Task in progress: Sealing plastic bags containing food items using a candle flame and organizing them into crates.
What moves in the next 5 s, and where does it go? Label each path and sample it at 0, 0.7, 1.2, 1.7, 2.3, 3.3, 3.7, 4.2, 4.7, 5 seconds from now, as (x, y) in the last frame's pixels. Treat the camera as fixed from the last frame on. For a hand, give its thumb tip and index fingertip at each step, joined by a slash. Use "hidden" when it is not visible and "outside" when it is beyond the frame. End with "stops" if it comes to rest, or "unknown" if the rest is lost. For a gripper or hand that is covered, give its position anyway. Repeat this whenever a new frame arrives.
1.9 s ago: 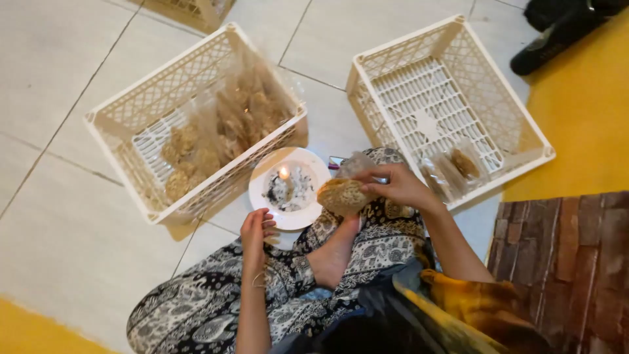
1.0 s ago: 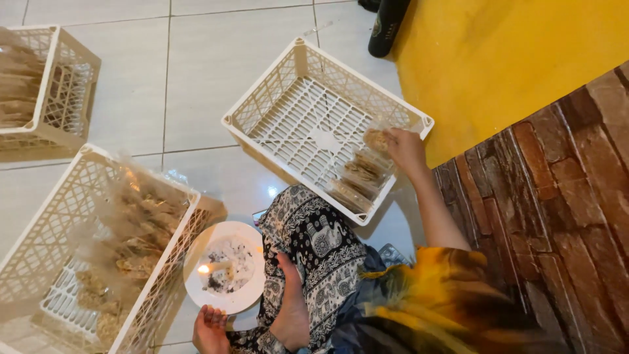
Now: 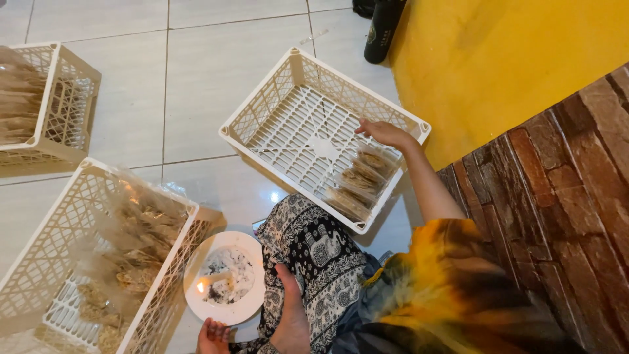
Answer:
clear plastic bag with round brown cracker: (378, 157) (372, 166) (360, 169) stops
clear plastic bag with round brown cracker: (111, 335) (111, 335) (111, 335) (111, 335) (111, 335) (85, 338) (73, 347) outside outside outside
left hand: (201, 317)/(207, 313) (202, 323)/(208, 318) (199, 335)/(204, 328) outside/(173, 353) outside (103, 308)/(108, 307) (62, 342)/(66, 333) outside outside outside
right hand: (361, 118)/(357, 134) (354, 146)/(350, 166) (355, 130)/(360, 143) (309, 156)/(303, 148) (266, 217)/(267, 212) (249, 224)/(254, 219) (249, 224)/(251, 220) outside outside outside/(179, 341)

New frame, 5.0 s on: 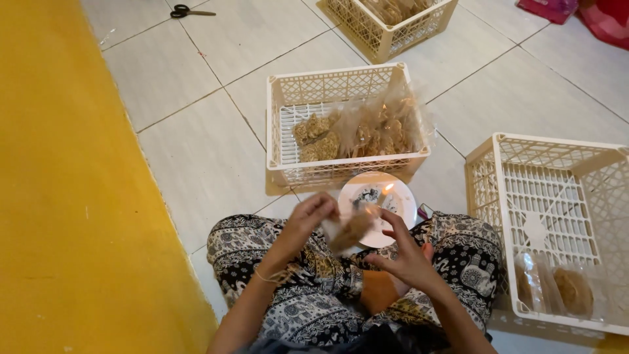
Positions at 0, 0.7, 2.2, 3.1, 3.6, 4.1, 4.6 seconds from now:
clear plastic bag with round brown cracker: (349, 230) (353, 243) (342, 234) (358, 264) (382, 312) (396, 337) (394, 338)
left hand: (330, 206)/(336, 214) (346, 238)/(350, 236) (326, 229)/(330, 229) (339, 259)/(345, 256) (360, 302)/(367, 295) (379, 330)/(380, 310) (367, 323)/(382, 316)
right hand: (365, 262)/(371, 217) (364, 244)/(361, 233) (364, 238)/(362, 237) (387, 254)/(383, 247) (411, 302)/(416, 276) (441, 318)/(429, 313) (422, 335)/(427, 315)

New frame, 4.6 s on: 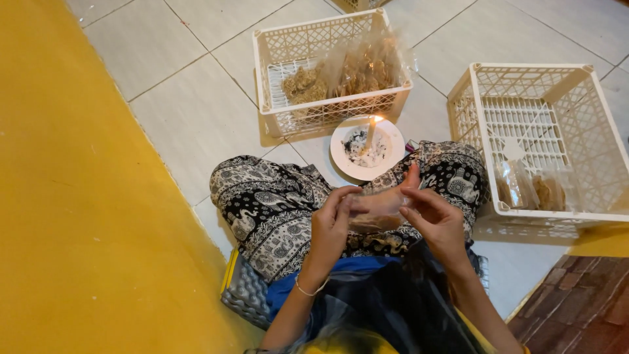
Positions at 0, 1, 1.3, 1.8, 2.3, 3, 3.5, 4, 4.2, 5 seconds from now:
left hand: (350, 199)/(362, 190) (353, 196)/(357, 189) (352, 201)/(355, 197) (377, 211)/(375, 213) (371, 211)/(373, 217) (374, 215)/(371, 221) (371, 211)/(363, 220) (369, 202)/(366, 206) (363, 200)/(363, 204) (359, 203)/(359, 204)
right hand: (398, 210)/(401, 191) (399, 200)/(400, 195) (397, 210)/(396, 203) (393, 214)/(392, 209) (398, 215)/(395, 211) (401, 209)/(391, 215) (385, 218)/(381, 210) (382, 201)/(376, 199) (384, 195)/(371, 194) (375, 205)/(369, 201)

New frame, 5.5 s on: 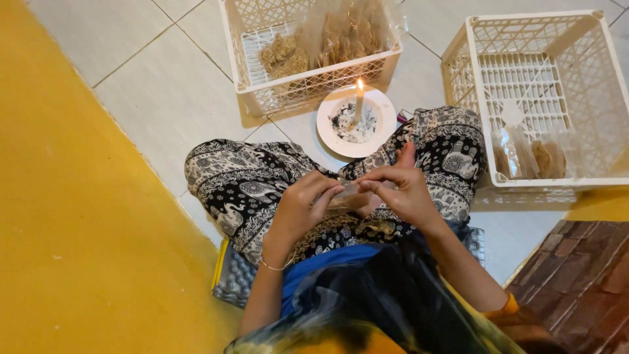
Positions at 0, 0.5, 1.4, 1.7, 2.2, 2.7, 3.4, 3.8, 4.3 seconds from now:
clear plastic bag with round brown cracker: (350, 198) (353, 188) (351, 130) (356, 120) (381, 113) (384, 111) (346, 112) (326, 92) (340, 64)
left hand: (339, 188)/(341, 187) (339, 179)/(341, 179) (333, 117)/(332, 120) (342, 98)/(337, 101) (368, 92)/(363, 94) (362, 103)/(363, 104) (312, 96)/(315, 99) (301, 64)/(303, 58) (335, 36)/(326, 52)
right hand: (366, 181)/(359, 178) (372, 171)/(362, 172) (371, 129)/(366, 126) (376, 124)/(372, 121) (402, 121)/(398, 120) (406, 109)/(400, 105) (384, 102)/(372, 99) (355, 75)/(339, 73) (359, 50)/(351, 50)

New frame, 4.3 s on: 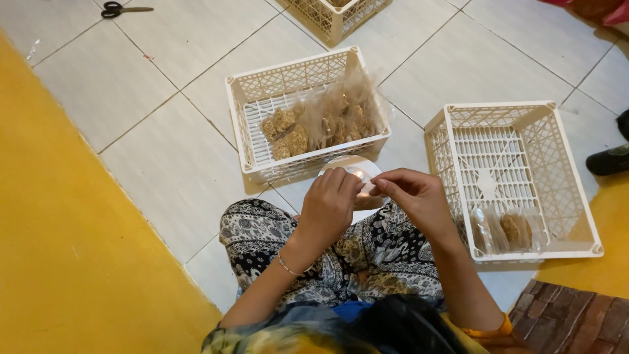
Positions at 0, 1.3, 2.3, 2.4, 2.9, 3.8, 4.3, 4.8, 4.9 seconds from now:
clear plastic bag with round brown cracker: (366, 197) (359, 206) (366, 207) (365, 209) (365, 211) (354, 210) stops
left hand: (364, 180)/(354, 186) (347, 192)/(349, 200) (345, 196)/(340, 205) (344, 198)/(337, 207) (341, 196)/(324, 208) (350, 197)/(341, 198) (345, 202)/(344, 211) (345, 205)/(346, 218) (346, 205)/(347, 217)
right hand: (381, 182)/(373, 181) (380, 193)/(370, 193) (397, 194)/(387, 195) (397, 195)/(387, 196) (396, 200)/(386, 199) (366, 197)/(356, 197) (369, 203)/(361, 195) (360, 215)/(355, 201) (362, 214)/(356, 203)

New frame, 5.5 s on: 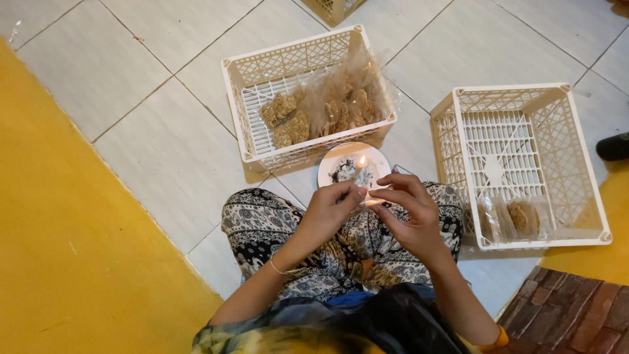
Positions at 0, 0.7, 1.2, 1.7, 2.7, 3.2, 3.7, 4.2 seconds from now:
left hand: (360, 191)/(364, 205) (360, 200)/(360, 209) (360, 197)/(363, 203) (356, 195)/(359, 202) (353, 191)/(339, 200) (350, 191)/(335, 204) (361, 191)/(360, 182) (362, 197)/(358, 202)
right hand: (372, 204)/(371, 192) (377, 210)/(375, 186) (401, 190)/(393, 180) (376, 201)/(367, 199) (398, 184)/(390, 183) (396, 186)/(389, 186) (370, 189)/(362, 186) (376, 194)/(369, 193)

